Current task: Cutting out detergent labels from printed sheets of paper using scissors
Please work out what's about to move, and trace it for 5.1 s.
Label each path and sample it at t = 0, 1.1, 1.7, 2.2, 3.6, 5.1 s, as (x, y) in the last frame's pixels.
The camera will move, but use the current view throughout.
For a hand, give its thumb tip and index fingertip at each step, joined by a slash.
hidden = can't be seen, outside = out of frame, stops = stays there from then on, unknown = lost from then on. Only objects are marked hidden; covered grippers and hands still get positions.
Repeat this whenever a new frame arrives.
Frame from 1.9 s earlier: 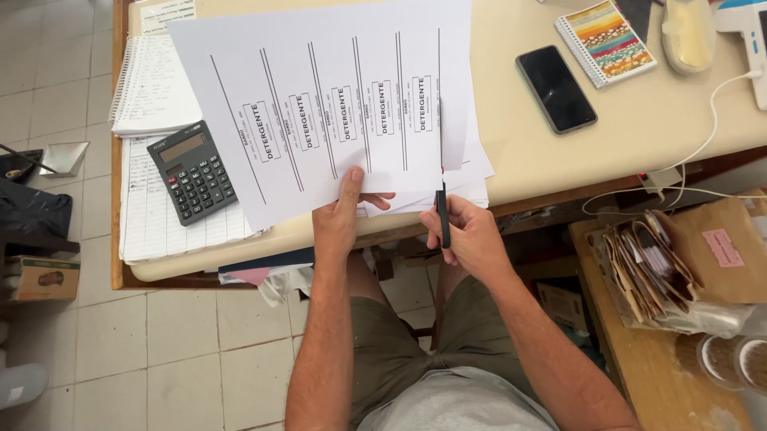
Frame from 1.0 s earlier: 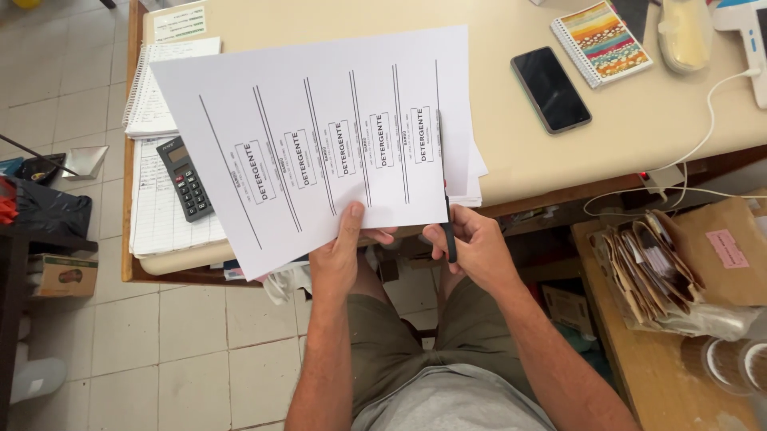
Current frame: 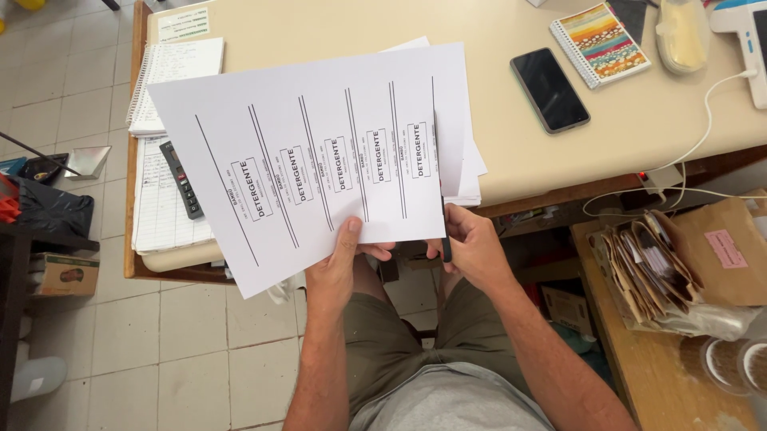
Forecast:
printed sheet of detergent labels: (321, 163) (328, 176) (326, 178) (327, 180) (325, 177) (291, 165)
black-handled scissors: (442, 204) (445, 188) (440, 177) (439, 177) (434, 161) (407, 247)
blank paper margin strip: (451, 129) (456, 133) (451, 134) (451, 137) (444, 135) (440, 176)
left hand: (347, 217)/(378, 230) (352, 229)/(382, 244) (349, 230)/(378, 248) (347, 232)/(376, 251) (350, 224)/(381, 244) (338, 212)/(363, 226)
right hand: (418, 234)/(433, 238) (421, 219)/(431, 229) (424, 212)/(429, 220) (422, 216)/(428, 221) (416, 193)/(419, 201) (396, 288)/(402, 287)

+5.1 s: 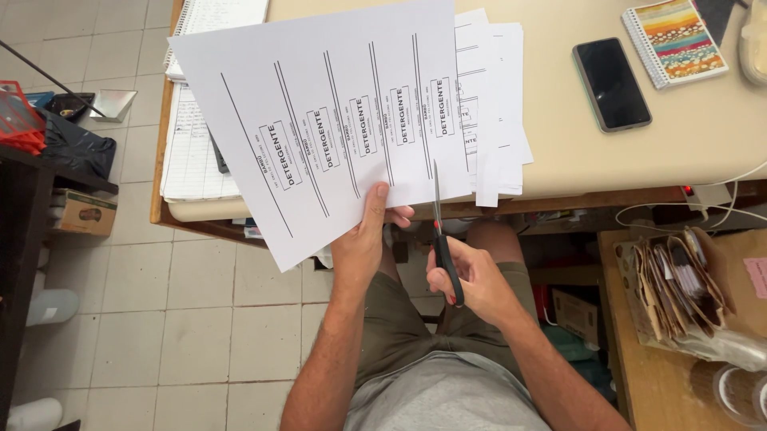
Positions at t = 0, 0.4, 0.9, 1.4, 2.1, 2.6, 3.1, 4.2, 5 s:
printed sheet of detergent labels: (336, 129) (334, 129) (332, 128) (334, 131) (340, 122) (342, 127) (347, 126) (354, 138) (359, 146)
black-handled scissors: (439, 231) (437, 229) (438, 226) (440, 224) (441, 222) (443, 222) (446, 219) (452, 216) (455, 210)
single detergent label strip: hidden hidden hidden hidden hidden hidden (463, 117) (474, 128) (478, 135)
left hand: (377, 185)/(400, 203) (378, 186)/(399, 204) (377, 186)/(398, 204) (380, 191)/(402, 208) (360, 196)/(353, 177) (357, 192)/(354, 170) (361, 191)/(359, 170) (368, 205)/(365, 183) (369, 213)/(368, 195)
right hand: (423, 270)/(428, 270) (422, 267)/(428, 271) (421, 267)/(431, 273) (424, 266)/(431, 270) (424, 263)/(433, 269) (424, 262)/(433, 266) (425, 257)/(436, 264) (427, 245)/(437, 251) (429, 238)/(440, 246)

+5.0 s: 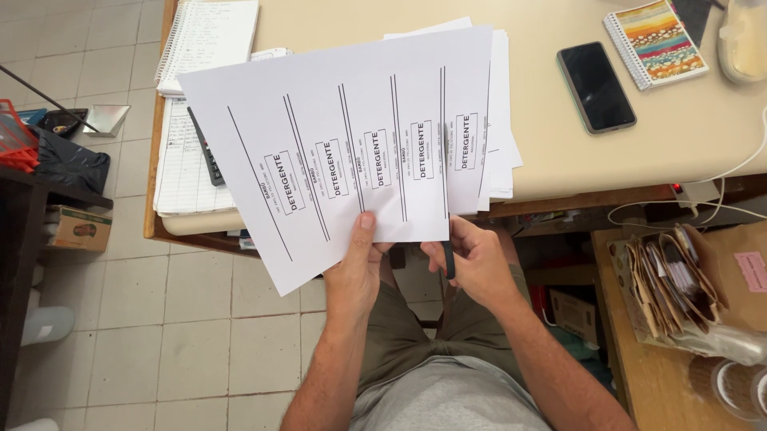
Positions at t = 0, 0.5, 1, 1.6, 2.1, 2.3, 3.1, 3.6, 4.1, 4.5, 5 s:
printed sheet of detergent labels: (350, 156) (354, 162) (354, 163) (358, 167) (352, 171) (353, 171) (355, 167) (352, 164) stops
black-handled scissors: (447, 215) (452, 210) (451, 208) (454, 195) (450, 185) (449, 183) (446, 169) (442, 157) (436, 151) stops
single detergent label strip: (466, 141) (472, 144) (471, 144) (472, 147) (466, 147) (464, 149) (459, 144) (455, 145) (450, 142) stops
left hand: (362, 221)/(360, 203) (365, 226)/(364, 208) (366, 222)/(367, 207) (369, 225)/(373, 211) (370, 219)/(372, 207) (369, 218)/(371, 207) (370, 213)/(372, 199) (370, 206)/(370, 191) (369, 202)/(366, 187) (367, 204)/(362, 190) (368, 208)/(363, 194)
right hand: (422, 244)/(433, 252) (422, 244)/(437, 248) (421, 241)/(439, 246) (427, 226)/(438, 237) (427, 215)/(436, 227) (427, 212)/(438, 226) (427, 201)/(437, 216) (422, 187)/(429, 204) (423, 187)/(427, 202) stops

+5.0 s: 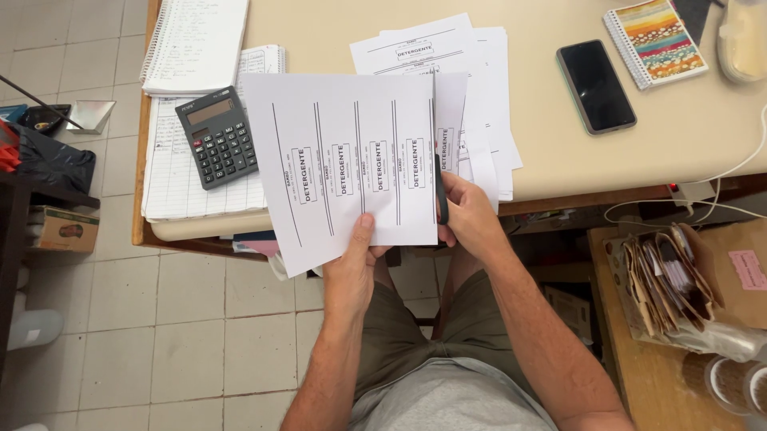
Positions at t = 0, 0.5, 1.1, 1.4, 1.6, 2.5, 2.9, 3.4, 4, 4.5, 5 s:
printed sheet of detergent labels: (344, 168) (337, 166) (300, 146) (305, 144) (308, 145) (309, 146) (308, 147) (316, 147) (318, 148) (323, 153) (330, 159)
black-handled scissors: (436, 151) (442, 136) (449, 227) (438, 249) (436, 247) (435, 241) (434, 240) (437, 233) (438, 230) (441, 228) (445, 223)
single detergent label strip: (447, 147) (448, 163) (450, 182) stops
left hand: (367, 213)/(361, 198) (361, 205)/(357, 192) (336, 202)/(327, 183) (344, 200)/(334, 182) (348, 202)/(337, 183) (352, 206)/(341, 187) (349, 203)/(338, 183) (357, 204)/(348, 187) (358, 203)/(349, 182) (360, 209)/(352, 189) (366, 214)/(359, 192)
right hand: (419, 191)/(424, 203) (424, 168)/(431, 190) (434, 273)/(440, 269) (426, 292)/(431, 293) (425, 291)/(431, 292) (423, 285)/(431, 290) (423, 283)/(432, 292) (423, 274)/(432, 282) (422, 272)/(432, 281) (422, 268)/(432, 275) (425, 261)/(433, 267)

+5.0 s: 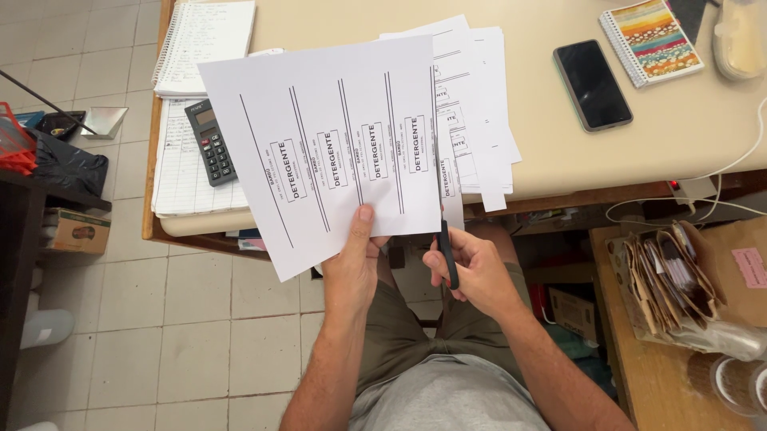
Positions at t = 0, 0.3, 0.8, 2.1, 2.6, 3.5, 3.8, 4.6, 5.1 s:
printed sheet of detergent labels: (330, 154) (332, 154) (340, 162) (355, 172) (354, 171) (360, 176) (359, 172) (328, 145) (320, 140)
black-handled scissors: (442, 218) (444, 216) (447, 210) (456, 196) (456, 190) (456, 167) (451, 157) (479, 165) (418, 261)
left hand: (364, 207)/(358, 187) (363, 210)/(359, 193) (368, 216)/(367, 201) (375, 226)/(376, 212) (377, 224)/(378, 212) (380, 222)/(381, 208) (377, 218)/(377, 205) (353, 198)/(350, 181) (354, 196)/(338, 174)
right hand: (423, 255)/(431, 262) (424, 253)/(432, 260) (424, 246)/(433, 254) (432, 240)/(443, 247) (430, 228)/(443, 240) (431, 202)/(435, 212) (428, 191)/(433, 203) (448, 200)/(457, 219) (409, 309)/(417, 304)

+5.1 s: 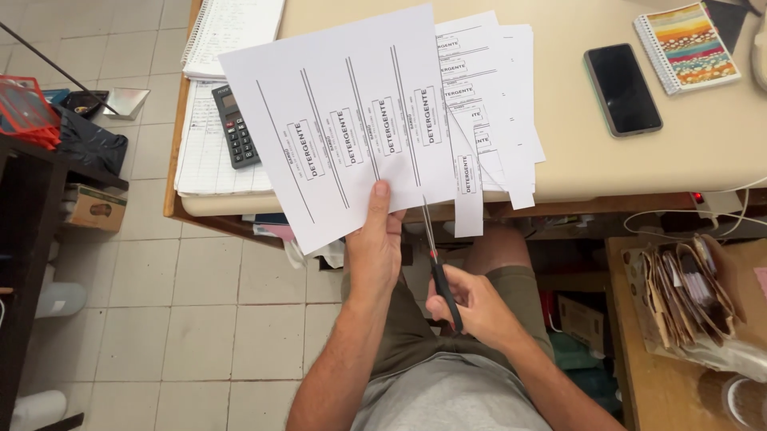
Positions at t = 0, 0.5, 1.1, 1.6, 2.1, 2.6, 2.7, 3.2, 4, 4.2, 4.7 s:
printed sheet of detergent labels: (348, 127) (359, 132) (357, 133) (358, 134) (357, 132) (360, 134) (365, 137) (369, 139) (375, 145) (378, 144) (383, 150)
black-handled scissors: (434, 256) (434, 242) (432, 239) (434, 239) (434, 238) (435, 235) (437, 233) (439, 229) (443, 223) (444, 222) (447, 217)
left hand: (378, 185)/(362, 163) (387, 191)/(369, 167) (386, 189)/(369, 166) (388, 192)/(370, 169) (389, 190)/(372, 166) (390, 190)/(373, 165) (397, 198)/(380, 175) (402, 199)/(384, 173) (406, 208)/(387, 183) (405, 207)/(388, 181) (417, 210)/(402, 183)
right hand: (423, 302)/(430, 298) (420, 285)/(427, 286) (419, 284)/(427, 284) (420, 284)/(429, 285) (421, 283)/(431, 287) (421, 279)/(431, 285) (420, 276)/(431, 281) (422, 269)/(432, 277) (422, 262)/(433, 270) (423, 261)/(434, 270) (425, 254)/(434, 261)

